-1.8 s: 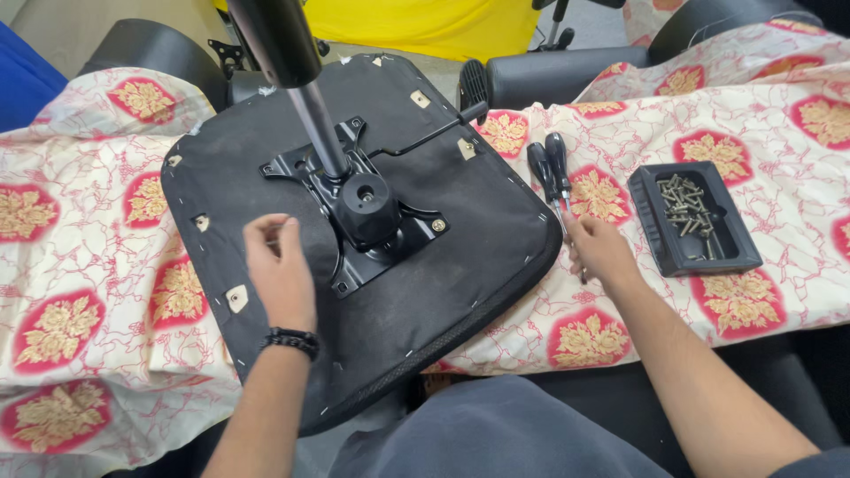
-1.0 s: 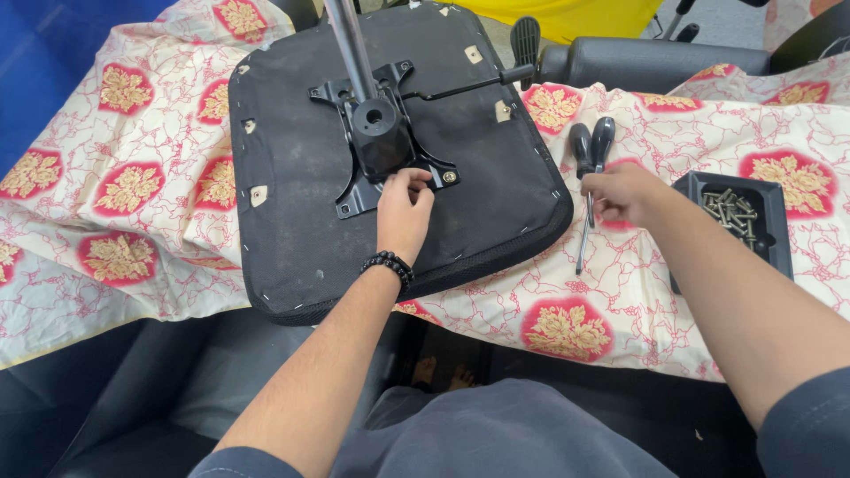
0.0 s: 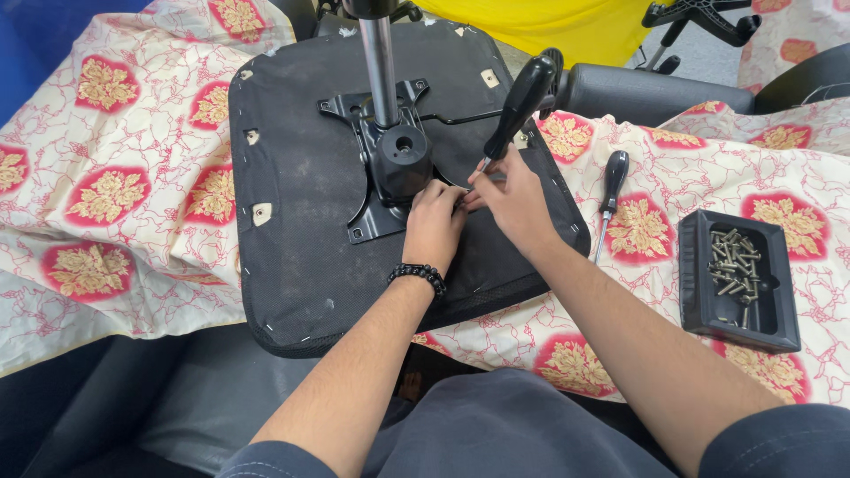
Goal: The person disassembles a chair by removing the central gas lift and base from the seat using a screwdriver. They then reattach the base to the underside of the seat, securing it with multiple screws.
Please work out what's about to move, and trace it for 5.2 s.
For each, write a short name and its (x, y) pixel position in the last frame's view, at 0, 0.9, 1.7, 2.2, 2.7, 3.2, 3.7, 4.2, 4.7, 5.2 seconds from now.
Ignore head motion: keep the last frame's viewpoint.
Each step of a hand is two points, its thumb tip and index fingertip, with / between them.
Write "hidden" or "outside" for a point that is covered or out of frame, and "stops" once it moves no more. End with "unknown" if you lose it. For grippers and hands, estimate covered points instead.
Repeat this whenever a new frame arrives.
shorter black-handled screwdriver: (495, 149) (497, 146) (504, 148) (496, 145) (489, 132) (477, 132) (463, 133) (455, 126) (629, 157) (571, 198)
metal screw: (475, 198) (471, 189) (470, 193) (465, 191) (459, 190) (459, 198) stops
left hand: (461, 209)/(463, 195) (467, 207)/(467, 194) (474, 204)/(464, 199) (472, 206)/(465, 197) (470, 206)/(461, 194) (468, 209)/(461, 198) (469, 210)/(465, 190) (473, 210)/(469, 176) (470, 211)/(472, 181) (466, 213)/(468, 187)
right hand: (476, 175)/(483, 162) (480, 176)/(484, 164) (476, 157)/(479, 149) (479, 162)/(476, 147) (487, 150)/(500, 123) (485, 142)/(502, 123) (484, 150)/(498, 121) (474, 135)/(471, 126) (622, 159)/(636, 149) (598, 182)/(602, 171)

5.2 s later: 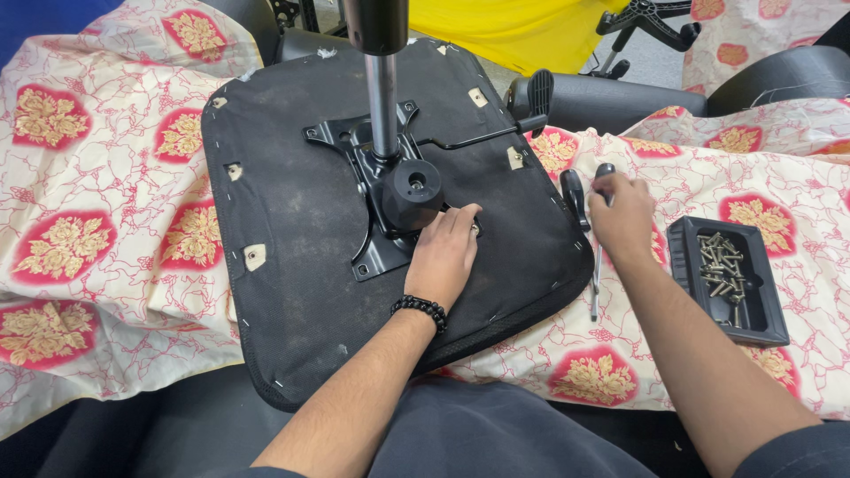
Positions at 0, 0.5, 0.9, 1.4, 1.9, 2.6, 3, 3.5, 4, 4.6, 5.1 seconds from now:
left hand: (475, 235)/(476, 209) (459, 233)/(460, 197) (461, 232)/(460, 192) (460, 238)/(460, 194) (454, 247)/(455, 196) (459, 246)/(459, 197) stops
right hand: (593, 195)/(596, 185) (466, 225)/(482, 216) (474, 227)/(481, 211) (476, 231)/(479, 215) (484, 232)/(469, 206) (493, 232)/(476, 206) (489, 234)/(480, 209) (485, 229)/(496, 213) (488, 233)/(481, 211) (491, 234)/(476, 212) (486, 238)/(466, 219)

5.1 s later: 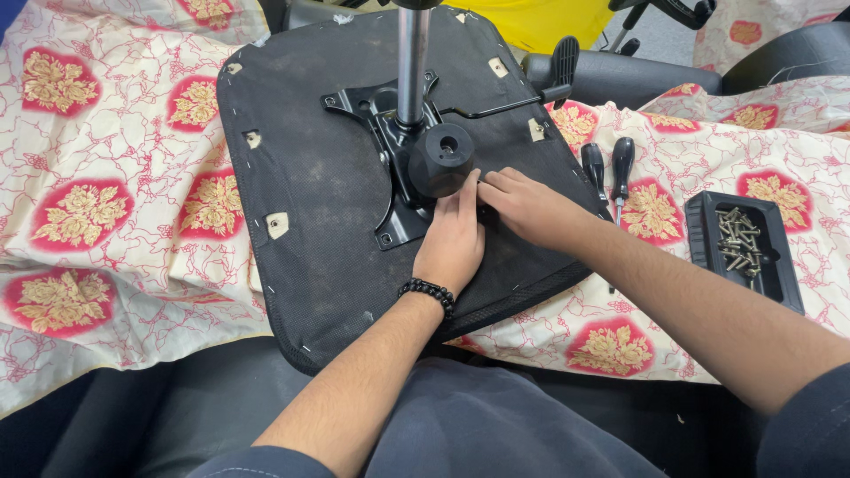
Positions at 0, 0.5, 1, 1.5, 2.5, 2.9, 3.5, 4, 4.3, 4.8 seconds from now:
metal screw: hidden (491, 198) (497, 196) (490, 193) (538, 204) (628, 234) (753, 280) (719, 276) (679, 252) hidden
left hand: (476, 225)/(474, 171) (477, 224)/(477, 171) (476, 224)/(475, 167) (478, 223)/(480, 169) (487, 225)/(497, 202) (492, 209)/(498, 202) (659, 265)/(657, 254) (709, 279)/(705, 271) (686, 263)/(685, 253) (558, 210)/(564, 197)
right hand: (501, 213)/(481, 194) (500, 201)/(499, 188) (496, 203)/(497, 179) (495, 202)/(504, 187) (542, 214)/(547, 205) (631, 246)/(634, 238) (766, 282)/(770, 278) (738, 282)/(731, 280) (779, 271)/(767, 260) (627, 223)/(616, 221)

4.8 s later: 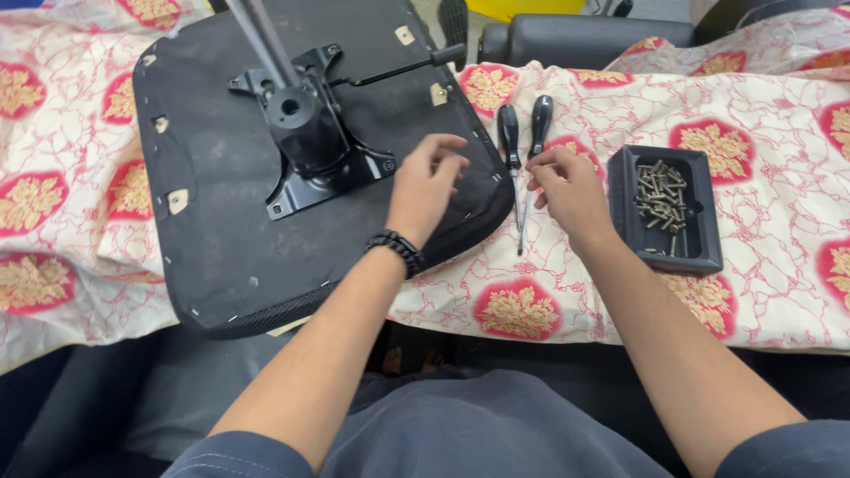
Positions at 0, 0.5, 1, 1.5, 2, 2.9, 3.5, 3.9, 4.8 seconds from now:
black chair mechanism with gas lift and lever: (305, 129) (317, 127) (351, 118) (349, 132) (345, 128) (296, 136) (131, 129) (49, 140) (22, 153)
left hand: (453, 159)/(462, 146) (263, 168)/(265, 154) (320, 113)/(325, 126) (324, 88)/(336, 134) (318, 84)/(354, 113) (267, 98)/(290, 133) (84, 85)/(122, 110) outside/(14, 119) outside/(8, 156)
right hand: (536, 170)/(529, 169) (321, 157)/(349, 98) (333, 140)/(361, 105) (329, 150)/(361, 115) (319, 136)/(353, 99) (265, 146)/(299, 107) (75, 141)/(107, 94) outside/(10, 83) (17, 161)/(24, 100)

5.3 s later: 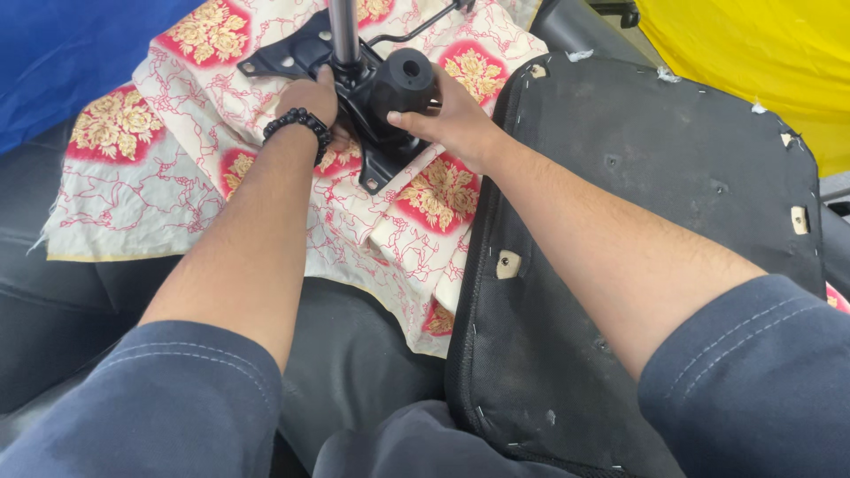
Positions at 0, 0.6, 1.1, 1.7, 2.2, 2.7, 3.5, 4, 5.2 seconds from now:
black padded chair seat: (644, 272) (644, 272) (642, 263) (645, 265) (634, 278) (622, 287) (601, 275) stops
metal screw: hidden hidden hidden hidden hidden hidden hidden outside (803, 269)
left hand: (323, 65)/(320, 103) (379, 149)/(378, 169) (507, 194)/(478, 204) (509, 171)/(479, 183) (505, 154)/(473, 175) (522, 162)/(486, 158) (825, 385)/(833, 365) (839, 392)/(847, 374) (777, 280)/(777, 253)
right hand: (392, 119)/(406, 69) (500, 165)/(504, 135) (799, 327)/(836, 321) (805, 301)/(821, 322) (811, 366)/(826, 384) (785, 428)/(780, 432) outside outside (817, 274)/(817, 266)

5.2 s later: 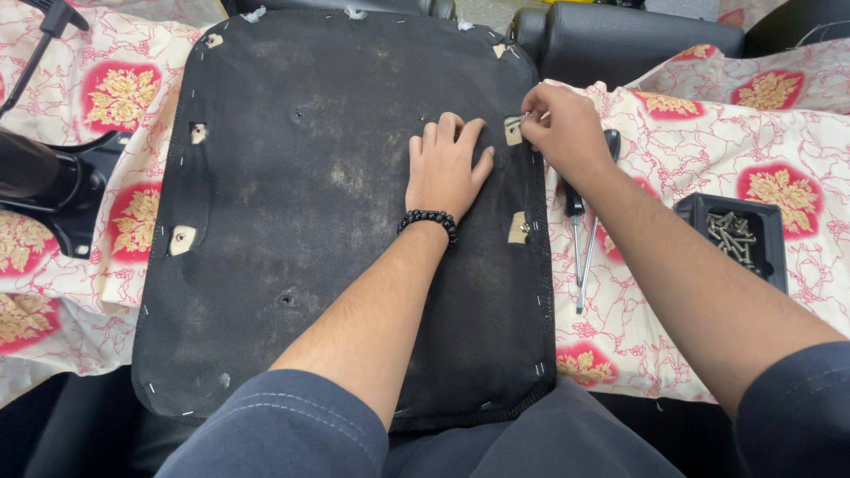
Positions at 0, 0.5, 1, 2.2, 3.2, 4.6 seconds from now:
longer black-handled screwdriver: (599, 199) (599, 199) (599, 199) (599, 199) (604, 201) (690, 99)
left hand: (488, 149)/(477, 123) (491, 154)/(482, 129) (514, 134)/(507, 117) (510, 130)/(502, 126) (524, 125)/(515, 126) (521, 128)/(516, 123)
right hand: (527, 121)/(525, 113) (515, 127)/(517, 117) (510, 124)/(521, 121) (508, 123)/(518, 120) (594, 205)/(597, 205) (657, 98)/(687, 87)

